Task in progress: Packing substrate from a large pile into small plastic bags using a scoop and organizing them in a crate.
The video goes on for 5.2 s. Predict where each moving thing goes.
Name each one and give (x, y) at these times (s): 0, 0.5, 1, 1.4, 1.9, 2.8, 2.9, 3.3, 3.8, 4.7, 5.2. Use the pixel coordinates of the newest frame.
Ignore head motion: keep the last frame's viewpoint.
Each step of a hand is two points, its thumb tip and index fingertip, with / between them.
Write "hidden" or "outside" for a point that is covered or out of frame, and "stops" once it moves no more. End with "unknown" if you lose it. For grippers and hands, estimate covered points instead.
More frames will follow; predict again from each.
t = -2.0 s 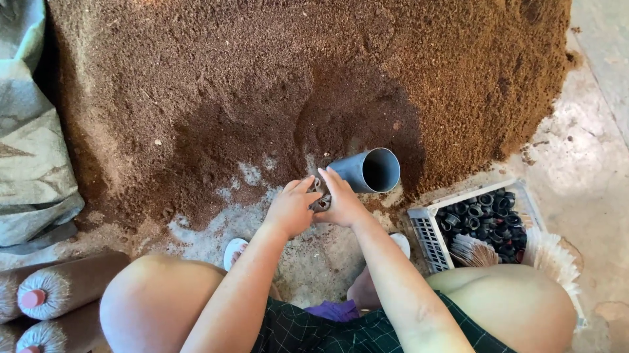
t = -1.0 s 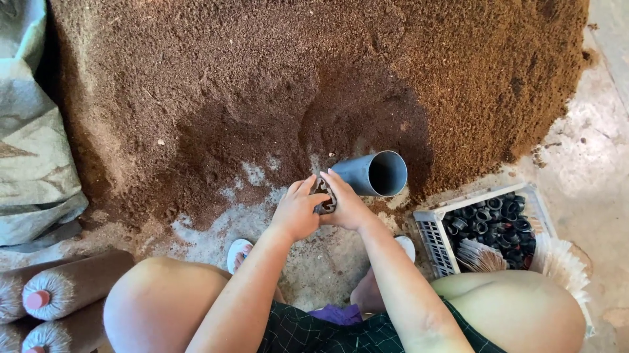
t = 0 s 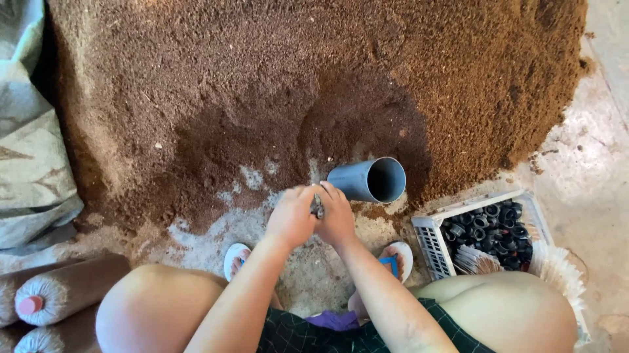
clear plastic bag filled with substrate: (316, 205) (316, 206) (319, 209) (311, 211) (314, 201) (305, 199) (307, 200) (303, 202) (313, 201) stops
left hand: (313, 215)/(322, 190) (313, 207)/(308, 217) (315, 211)/(318, 209) (294, 204)/(285, 190) (277, 183)/(265, 175) (285, 181)/(274, 178) (279, 176)/(271, 179) (283, 176)/(279, 184) (295, 174)/(301, 186) (314, 219)/(320, 209) (314, 199)/(308, 217)
right hand: (313, 212)/(314, 185) (312, 211)/(315, 184) (313, 207)/(311, 186) (312, 200)/(311, 193) (326, 182)/(319, 185) (313, 182)/(313, 183) (315, 180)/(316, 184) (309, 187)/(310, 181) (304, 211)/(321, 187) (314, 227)/(321, 173) (310, 218)/(313, 182)

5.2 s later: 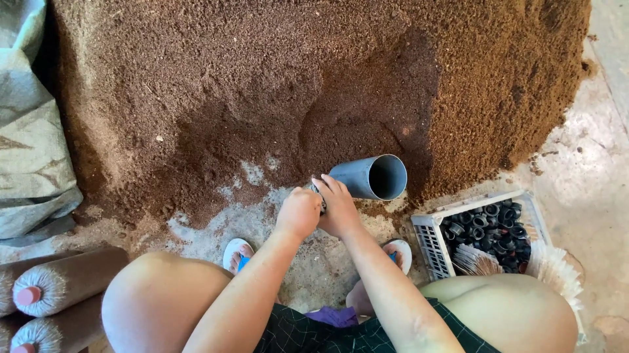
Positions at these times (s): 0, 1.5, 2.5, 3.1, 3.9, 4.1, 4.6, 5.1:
clear plastic bag filled with substrate: (318, 200) (318, 205) (323, 188) (310, 197) (305, 194) (305, 194) (321, 203) (321, 203)
left hand: (315, 197)/(310, 215) (314, 207)/(322, 203) (273, 179)/(263, 168) (266, 169)/(273, 175) (287, 179)/(278, 178) (299, 187)/(290, 183) (318, 205)/(316, 203) (435, 213)/(425, 218)
right hand: (310, 216)/(314, 181) (316, 207)/(312, 183) (348, 174)/(335, 171) (317, 186)/(318, 173) (311, 187)/(313, 171) (308, 186)/(312, 172) (373, 206)/(392, 212) (445, 225)/(457, 229)

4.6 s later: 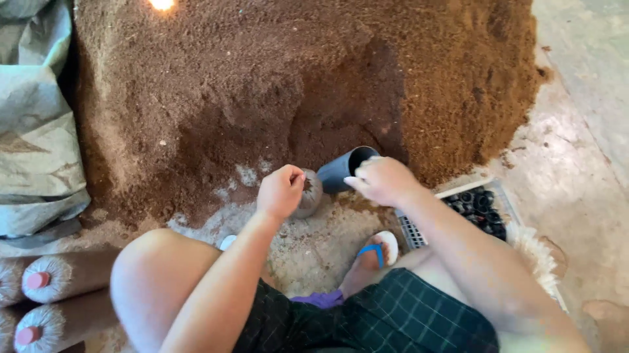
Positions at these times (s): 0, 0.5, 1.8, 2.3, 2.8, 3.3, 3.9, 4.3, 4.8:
dark plastic cap with reddish inside: hidden hidden hidden hidden hidden hidden (489, 217) (481, 186) (410, 165)
left hand: (302, 179)/(301, 180) (401, 176)/(394, 184) (422, 211)/(425, 203) (451, 204)/(447, 198) (477, 212)/(472, 205) (473, 216)/(470, 210) (473, 213)/(471, 204) (472, 194)/(465, 179) (396, 184)/(389, 153)
right hand: (349, 177)/(368, 184) (412, 189)/(425, 194) (440, 238)/(435, 238) (473, 216)/(474, 213) (494, 229)/(495, 222) (476, 227)/(480, 220) (480, 215)/(489, 212) (469, 187)/(474, 181) (404, 180)/(404, 161)

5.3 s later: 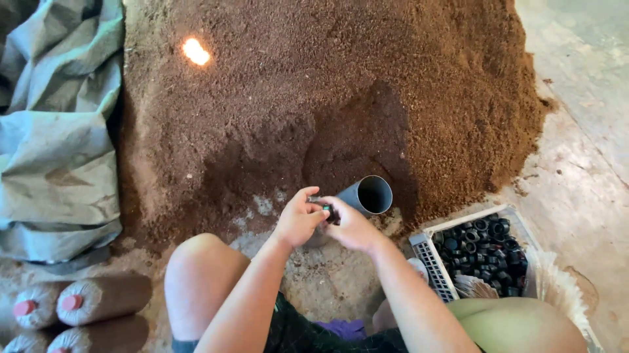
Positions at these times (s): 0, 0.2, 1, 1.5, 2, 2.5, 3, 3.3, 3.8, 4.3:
clear plastic bag filled with substrate: (314, 233) (314, 233) (320, 215) (317, 204) (313, 207) stops
dark plastic cap with reddish inside: (329, 212) (334, 206) (327, 199) (330, 198) (399, 187) (497, 228) hidden hidden hidden hidden
left hand: (327, 215)/(319, 192) (324, 207)/(320, 190) (309, 207)/(314, 201) (309, 210)/(313, 190) (386, 198)/(392, 184) (443, 228)/(443, 219) (435, 227)/(437, 228) (437, 229)/(437, 229) (441, 218)/(444, 220) (446, 234)/(447, 230)
right hand: (321, 230)/(317, 201) (320, 211)/(324, 196) (321, 206)/(323, 193) (319, 205)/(326, 194) (389, 196)/(395, 185) (491, 232)/(494, 232) (451, 248)/(448, 247) (448, 245)/(449, 239) (450, 243)/(449, 245) (459, 245)/(455, 246)

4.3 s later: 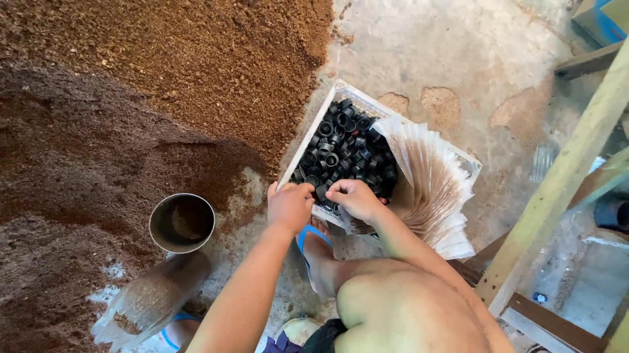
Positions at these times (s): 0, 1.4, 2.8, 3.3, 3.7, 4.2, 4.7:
clear plastic bag filled with substrate: (152, 298) (152, 298) (160, 298) (176, 286) (175, 292) (173, 292) (180, 287)
black plastic cap: (323, 193) (187, 334) (152, 331) (135, 321) (123, 341) (135, 323) (145, 317)
left hand: (312, 200)/(311, 191) (200, 352)/(169, 336) outside (127, 336)/(137, 342) (119, 341)/outside outside/(107, 334) (110, 351)/(113, 325)
right hand: (332, 199)/(330, 201) (200, 329)/(202, 313) outside/(150, 328) (134, 342)/(129, 315) outside/(109, 323) (128, 344)/(131, 317) (136, 342)/(126, 314)

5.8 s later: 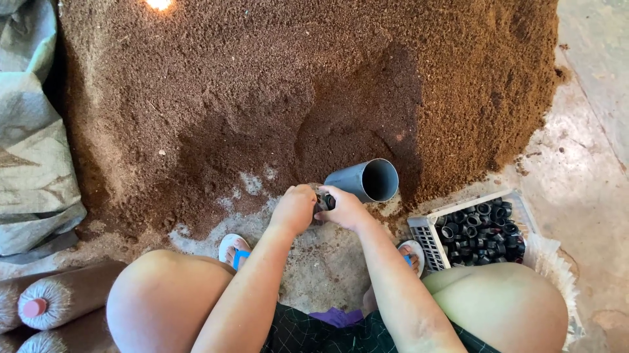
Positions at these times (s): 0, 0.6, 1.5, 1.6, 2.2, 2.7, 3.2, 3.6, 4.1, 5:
left hand: (313, 201)/(311, 207) (312, 201)/(316, 205) (315, 224)/(300, 185) (324, 230)/(301, 184) (325, 217)/(324, 183) (322, 210)/(323, 187) (322, 218)/(309, 179) (324, 217)/(312, 178) (327, 210)/(327, 186) (329, 222)/(316, 181)
right hand: (313, 218)/(319, 188) (313, 208)/(319, 201) (316, 202)/(324, 204) (315, 202)/(325, 203) (316, 211)/(326, 208) (328, 211)/(329, 194) (321, 213)/(326, 201) (318, 208)/(328, 208) (330, 209)/(329, 200) (322, 213)/(324, 204)

